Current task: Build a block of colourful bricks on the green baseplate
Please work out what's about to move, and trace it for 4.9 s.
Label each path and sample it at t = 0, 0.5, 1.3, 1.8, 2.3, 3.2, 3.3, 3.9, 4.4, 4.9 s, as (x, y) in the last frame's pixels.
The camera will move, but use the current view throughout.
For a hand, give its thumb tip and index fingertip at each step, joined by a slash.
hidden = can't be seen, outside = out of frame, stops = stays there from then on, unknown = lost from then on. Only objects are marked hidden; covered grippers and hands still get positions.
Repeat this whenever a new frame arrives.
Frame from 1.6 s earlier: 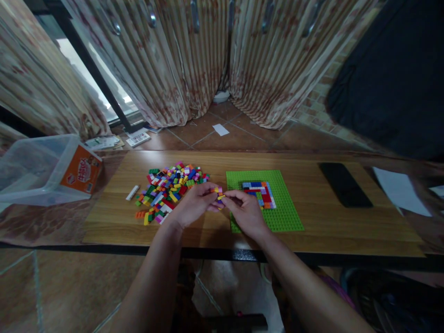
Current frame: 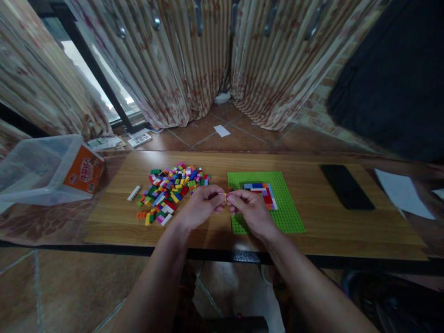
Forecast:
small pink brick: (227, 196) (225, 202) (227, 196) (232, 193) (233, 194) (209, 199) (209, 199) hidden hidden hidden
lime green brick: hidden hidden hidden hidden hidden hidden hidden hidden (233, 197) (246, 200)
left hand: (230, 196)/(226, 201) (212, 198)/(209, 206) (231, 200)/(230, 207) (234, 197)/(233, 198) (236, 199)/(234, 200) (190, 196)/(191, 201) (188, 196)/(189, 200) (191, 187)/(193, 186) (229, 200)/(232, 198) (244, 205)/(245, 203)
right hand: (227, 195)/(227, 200) (228, 204)/(223, 206) (231, 200)/(225, 201) (234, 196)/(231, 193) (234, 198)/(232, 196) (209, 200)/(210, 187) (205, 202)/(205, 189) (205, 200)/(207, 189) (249, 184)/(240, 182) (276, 178)/(269, 179)

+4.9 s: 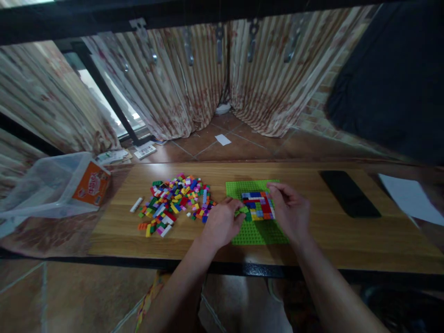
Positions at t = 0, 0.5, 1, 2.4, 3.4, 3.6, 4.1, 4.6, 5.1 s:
lime green brick: (243, 210) (226, 207) hidden hidden hidden hidden hidden hidden hidden
red brick: hidden hidden (183, 201) hidden (252, 208) stops
left hand: (241, 215)/(243, 212) (227, 211)/(230, 205) (186, 203)/(184, 201) (190, 210)/(188, 210) (251, 208)/(250, 202) (245, 209)/(248, 210) (249, 213)/(253, 216) stops
right hand: (270, 188)/(264, 188) (229, 206)/(225, 200) (214, 210)/(209, 209) (243, 202)/(235, 202) (253, 213)/(249, 208) (255, 216)/(251, 211) (258, 209)/(254, 201) (258, 206)/(257, 194) (257, 205)/(256, 193)

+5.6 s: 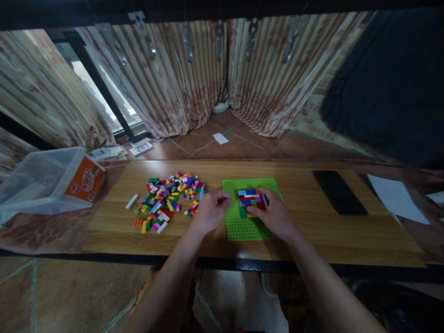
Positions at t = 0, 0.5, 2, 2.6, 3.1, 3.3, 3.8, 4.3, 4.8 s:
blue brick: hidden hidden hidden (230, 195) (242, 207) (243, 207) (242, 205) (243, 205) (246, 207)
left hand: (230, 202)/(234, 204) (208, 190)/(210, 191) (186, 187)/(188, 183) (224, 200)/(226, 200) (237, 213)/(240, 211) (239, 214)/(241, 211) (238, 213)/(242, 202) (239, 213)/(242, 196) (243, 213)/(244, 195)
right hand: (249, 206)/(255, 191) (250, 206)/(254, 191) (250, 202)/(253, 191) (258, 194)/(258, 189) stops

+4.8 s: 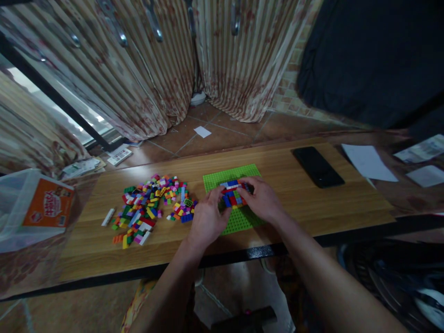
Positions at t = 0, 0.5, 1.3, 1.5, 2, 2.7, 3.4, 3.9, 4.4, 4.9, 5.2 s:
left hand: (226, 207)/(225, 188) (220, 208)/(223, 197) (224, 207)/(226, 189) (224, 207)/(226, 188) (225, 208)/(225, 189) (223, 208)/(225, 189) (228, 205)/(224, 189) (208, 200)/(211, 192) (163, 204)/(174, 199) (173, 200)/(178, 203) (177, 201)/(181, 202)
right hand: (239, 188)/(237, 183) (239, 189)/(238, 183) (239, 189)/(237, 183) (239, 188)/(237, 183) (227, 198)/(236, 178) stops

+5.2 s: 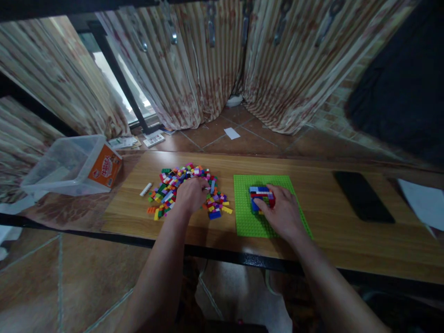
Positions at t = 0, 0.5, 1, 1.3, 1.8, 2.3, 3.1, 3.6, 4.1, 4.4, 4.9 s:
left hand: (207, 190)/(209, 193) (206, 186)/(209, 185) (204, 186)/(207, 183) (198, 173)/(204, 169) (206, 187)/(210, 190) (206, 186)/(208, 189) (248, 195)/(254, 196) (250, 197)/(255, 199) (250, 197)/(255, 199) (250, 197)/(255, 197) (250, 195)/(253, 196)

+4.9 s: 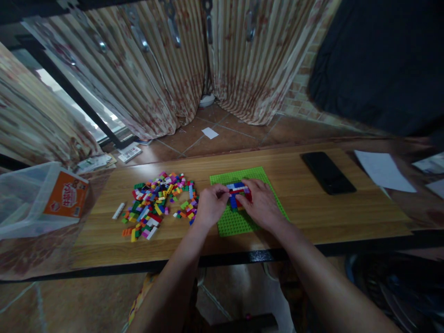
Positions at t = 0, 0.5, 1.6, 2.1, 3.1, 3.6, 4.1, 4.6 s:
long light blue brick: (191, 191) (191, 191) (191, 191) (191, 191) (184, 190) (179, 190) (219, 202) (234, 206)
left hand: (227, 195)/(231, 194) (227, 195)/(232, 195) (177, 180)/(178, 178) (158, 182)/(157, 180) (128, 187)/(129, 184) (147, 187)/(151, 184) (216, 205)/(217, 207) (227, 208)/(230, 210)
right hand: (239, 194)/(240, 182) (241, 196)/(241, 182) (242, 206)/(238, 184) (208, 218)/(207, 212) (187, 193)/(190, 186) (180, 193)/(175, 185) (221, 204)/(217, 198) (240, 206)/(238, 207)

